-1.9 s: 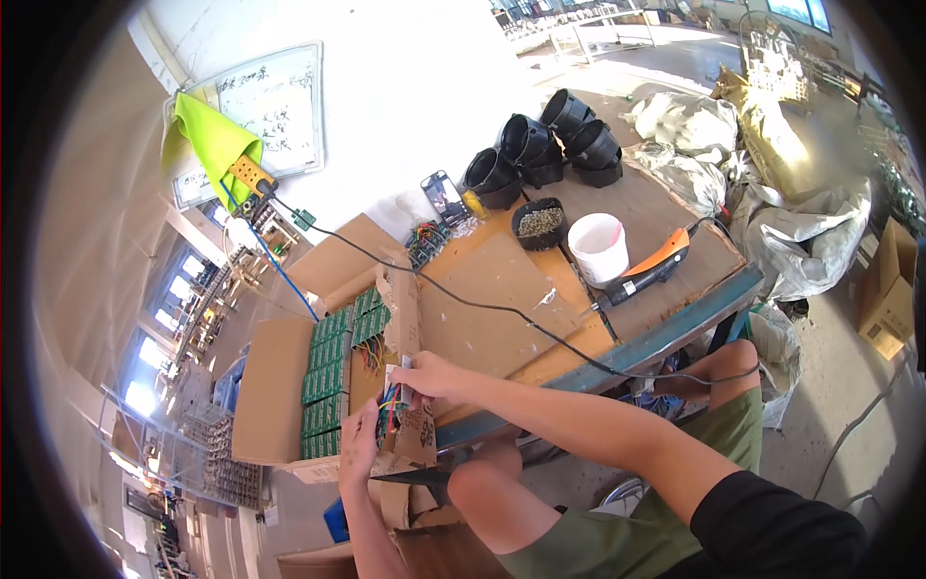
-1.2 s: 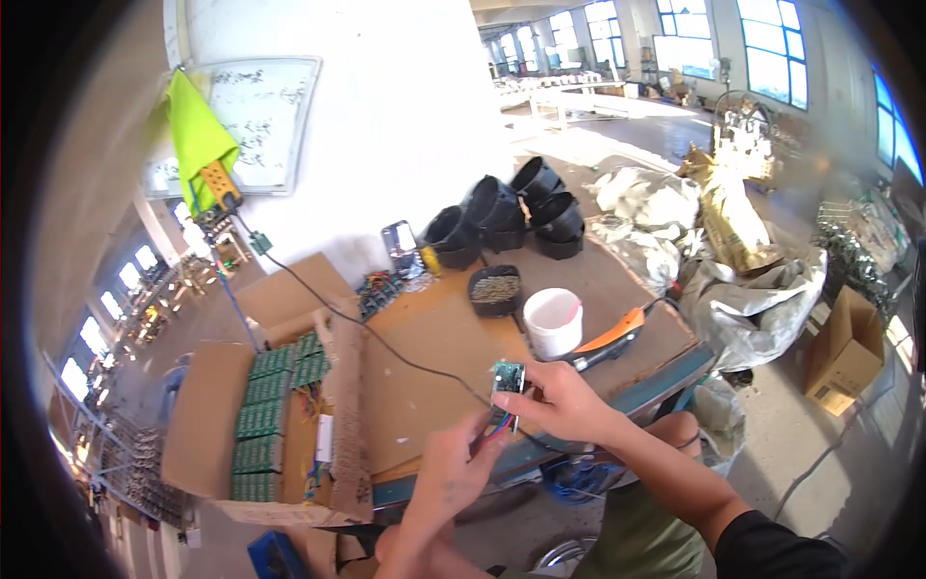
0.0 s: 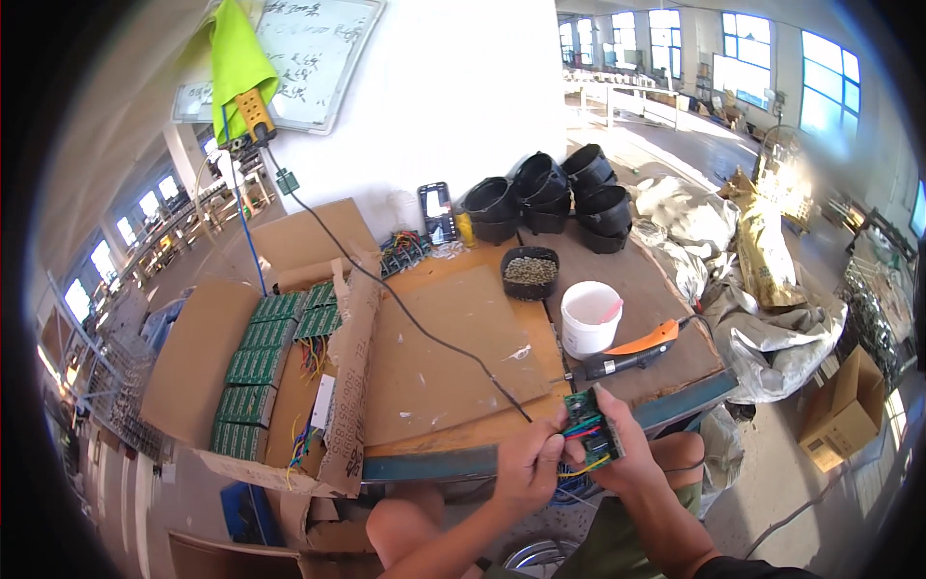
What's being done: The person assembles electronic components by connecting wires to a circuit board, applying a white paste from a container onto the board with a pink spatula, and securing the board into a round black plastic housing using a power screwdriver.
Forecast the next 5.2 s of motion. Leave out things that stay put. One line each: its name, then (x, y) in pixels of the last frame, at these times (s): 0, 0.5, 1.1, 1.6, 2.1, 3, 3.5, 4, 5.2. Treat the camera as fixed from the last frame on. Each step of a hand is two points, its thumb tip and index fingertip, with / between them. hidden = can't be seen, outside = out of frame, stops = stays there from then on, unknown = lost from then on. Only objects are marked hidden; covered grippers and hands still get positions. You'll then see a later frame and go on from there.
green circuit board with metal bar and colored wires: (589, 427) (590, 417) (537, 418) (552, 408) (560, 340) (535, 344) (553, 357) (555, 377) (555, 398)
pink spatula: (613, 310) (613, 310) (611, 311) (587, 306) (602, 309) (617, 296) (620, 310) (585, 366) (601, 344)
left hand: (563, 432)/(570, 440) (622, 455)/(577, 364) (552, 440)/(542, 393) (569, 429)/(548, 384) (586, 355)/(562, 336) (564, 364)/(542, 335) (597, 387)/(564, 340) (599, 409)/(571, 351) (587, 431)/(574, 369)
right hand: (606, 384)/(561, 413) (587, 391)/(569, 411) (621, 304)/(635, 302) (595, 290)/(596, 290) (606, 298)/(606, 296) (648, 289)/(645, 295) (658, 299)/(654, 305) (623, 356)/(615, 353) (641, 328)/(635, 326)

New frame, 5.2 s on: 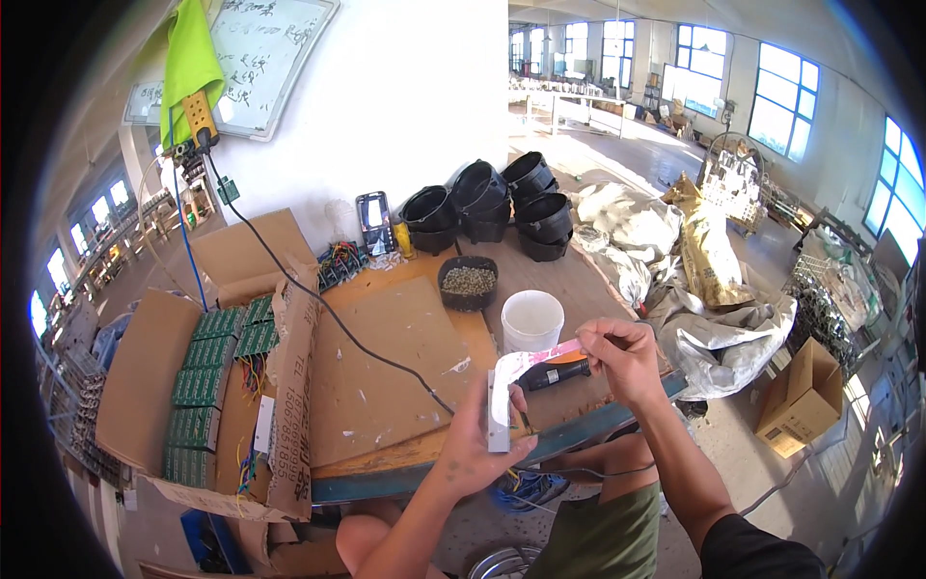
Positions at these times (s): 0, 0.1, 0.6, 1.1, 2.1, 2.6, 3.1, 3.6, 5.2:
green circuit board with metal bar and colored wires: (499, 411) (499, 410) (483, 391) (485, 351) (470, 383) (468, 386) (472, 388) (475, 388) (506, 409)
pink spatula: (544, 355) (544, 352) (557, 296) (542, 308) (536, 375) (533, 394) (537, 400) (551, 408) (556, 352)
left hand: (535, 443)/(517, 381) (533, 443)/(517, 380) (518, 422)/(503, 368) (514, 380)/(501, 335) (522, 413)/(477, 356) (515, 418)/(473, 354) (515, 423)/(477, 352) (525, 424)/(480, 352) (525, 451)/(520, 377)
right hand: (585, 337)/(579, 334) (586, 333)/(580, 331) (597, 289)/(591, 287) (552, 287)/(549, 288) (593, 368)/(584, 360) (585, 382)/(580, 372) (587, 381)/(580, 376) (596, 376)/(586, 372) (599, 330)/(592, 330)

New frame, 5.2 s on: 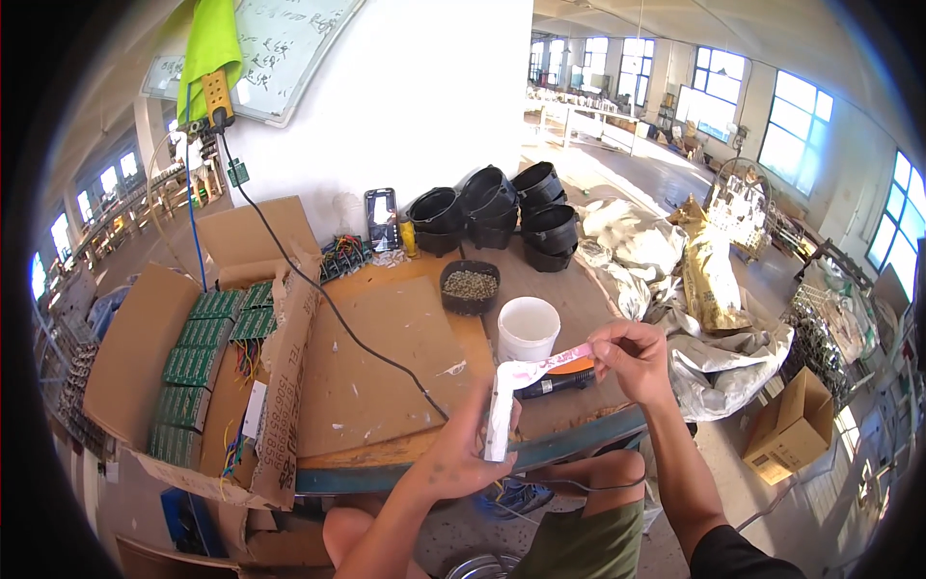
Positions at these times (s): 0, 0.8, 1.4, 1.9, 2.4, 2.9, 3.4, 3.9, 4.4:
green circuit board with metal bar and colored wires: (499, 415) (434, 398) (356, 418) (311, 482) (341, 457) (396, 388) (351, 406) (482, 466) (516, 455)
pink spatula: (553, 362) (551, 321) stops
round black plastic housing: hidden hidden hidden hidden hidden (651, 482) (477, 424) (494, 418) (494, 418)
left hand: (515, 459)/(515, 384) (471, 439)/(459, 374) (390, 454)/(377, 402) (345, 517)/(319, 476) (375, 489)/(348, 441) (430, 423)/(408, 365) (408, 439)/(377, 374) (513, 538)/(516, 421) (483, 510)/(449, 424)
right hand: (597, 344)/(590, 343) (608, 307)/(613, 299) (621, 476)/(622, 476) (605, 489)/(607, 490) (596, 497)/(597, 500) (667, 480)/(656, 473) (509, 458)/(498, 440) (497, 448)/(484, 496) (537, 424)/(536, 451)

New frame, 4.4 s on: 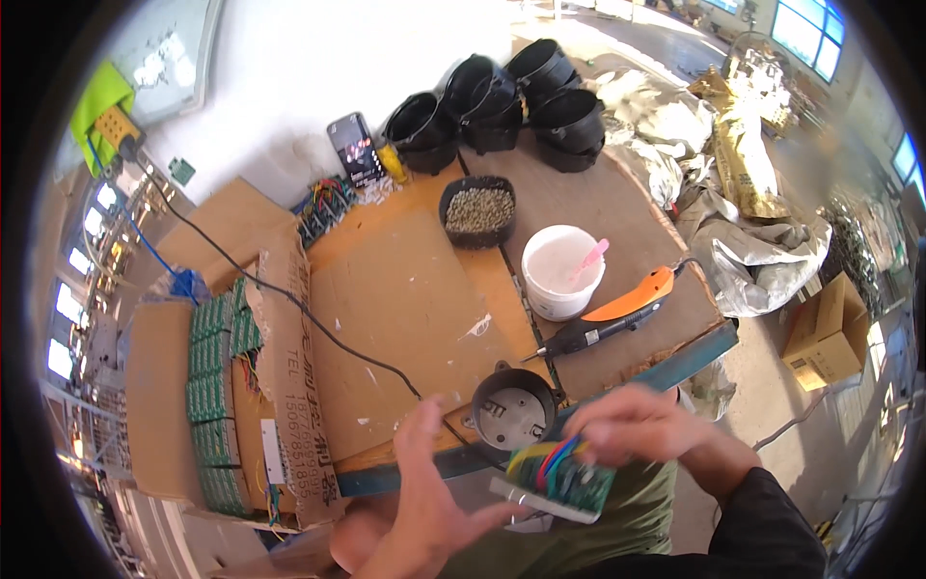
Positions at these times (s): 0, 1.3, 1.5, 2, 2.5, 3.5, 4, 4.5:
green circuit board with metal bar and colored wires: (558, 482) (511, 396) stops
round black plastic housing: (514, 410) (507, 402) (509, 399) (509, 396) (517, 390) stops
orange and black power screwdriver: (613, 314) (613, 314) (613, 314) (613, 314) (613, 314) (670, 294) (772, 353) (741, 439)
left hand: (529, 507)/(477, 426) (533, 430)/(466, 380) (537, 430)/(466, 382) (551, 412)/(469, 389) (550, 439)/(436, 410) (457, 180)/(456, 181) (422, 366)/(437, 358) (516, 441)/(534, 444)
right hand: (583, 434)/(582, 462) (562, 392)/(549, 385) (563, 386)/(545, 379) (553, 380)/(536, 377) (591, 348)/(587, 333) (677, 287)/(675, 297) (788, 357)/(752, 284) (745, 457)/(721, 395)

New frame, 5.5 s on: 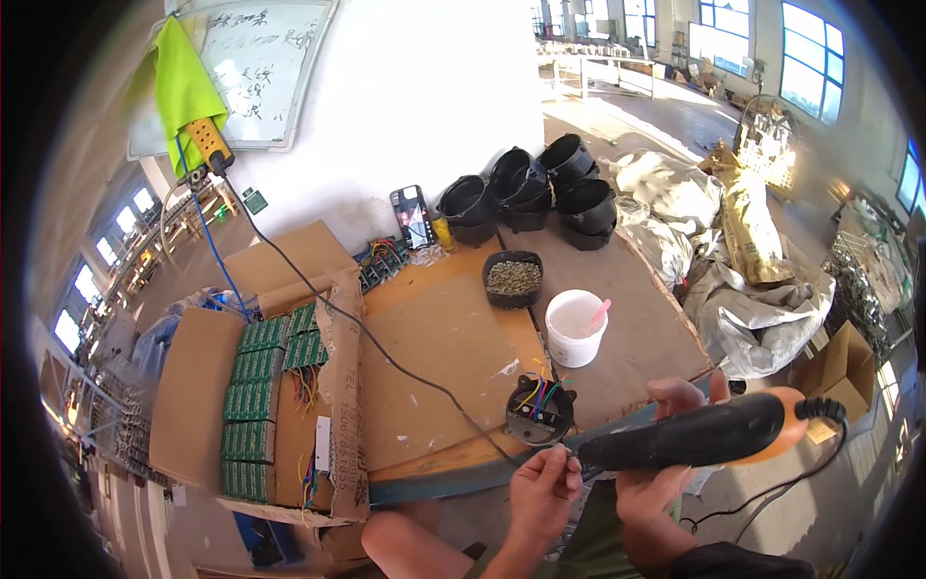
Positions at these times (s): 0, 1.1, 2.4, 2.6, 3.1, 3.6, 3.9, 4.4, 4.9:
orange and black power screwdriver: (694, 436) (706, 427) (655, 419) (655, 422) (641, 429) (637, 433) (633, 424) (630, 425) (675, 393)
left hand: (553, 449)/(565, 456) (556, 448)/(565, 441) (553, 464)/(523, 404) (553, 461)/(525, 407) (550, 454)/(527, 406) (547, 455)/(526, 408) (547, 452)/(525, 411) (547, 454)/(527, 408) (431, 405)/(429, 398)
right hand: (675, 459)/(700, 371) (719, 412)/(728, 360) (583, 417)/(608, 370) (580, 419)/(605, 369) (564, 422)/(577, 377) (565, 421)/(583, 392) (563, 414)/(579, 384) (560, 420)/(567, 374) (615, 404)/(641, 354)

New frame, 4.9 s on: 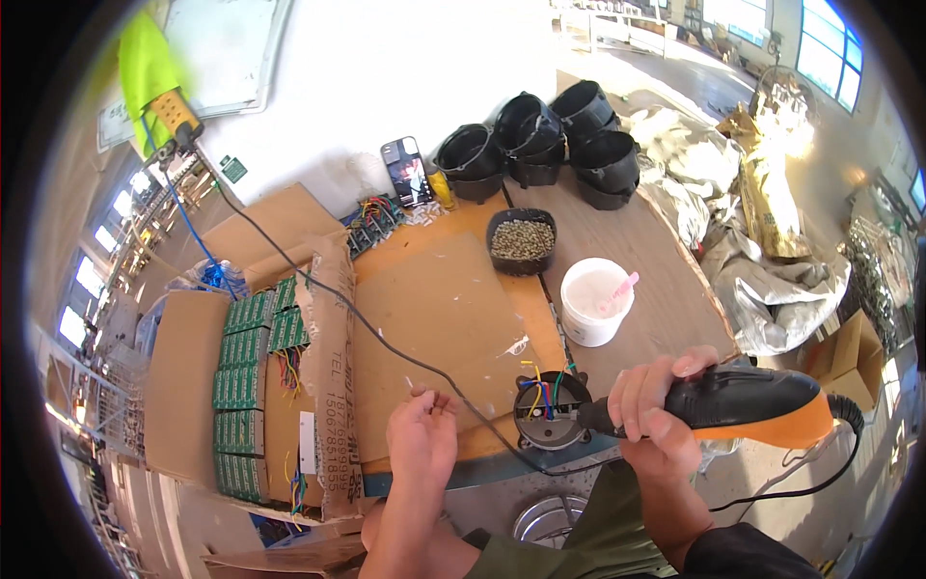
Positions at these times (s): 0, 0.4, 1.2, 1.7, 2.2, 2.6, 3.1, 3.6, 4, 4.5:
orange and black power screwdriver: (715, 407) (705, 431) (677, 455) (676, 450) (671, 461) (699, 456) (685, 448) (651, 455) (630, 432) (619, 433)
left hand: (426, 393)/(424, 384) (461, 400)/(487, 397) (489, 412)/(514, 419) (491, 406)/(519, 416) (499, 415)/(525, 413) (539, 449)/(493, 374) (568, 447)/(526, 373) (575, 445)/(535, 377) (582, 440)/(536, 374) (585, 435)/(537, 374)
right hand: (647, 423)/(682, 360) (688, 428)/(717, 375) (630, 458)/(669, 394) (631, 455)/(670, 395) (620, 479)/(664, 421) (665, 465)/(713, 396) (609, 444)/(643, 399) (576, 444)/(603, 403) (553, 423)/(584, 397) (545, 422)/(566, 387)

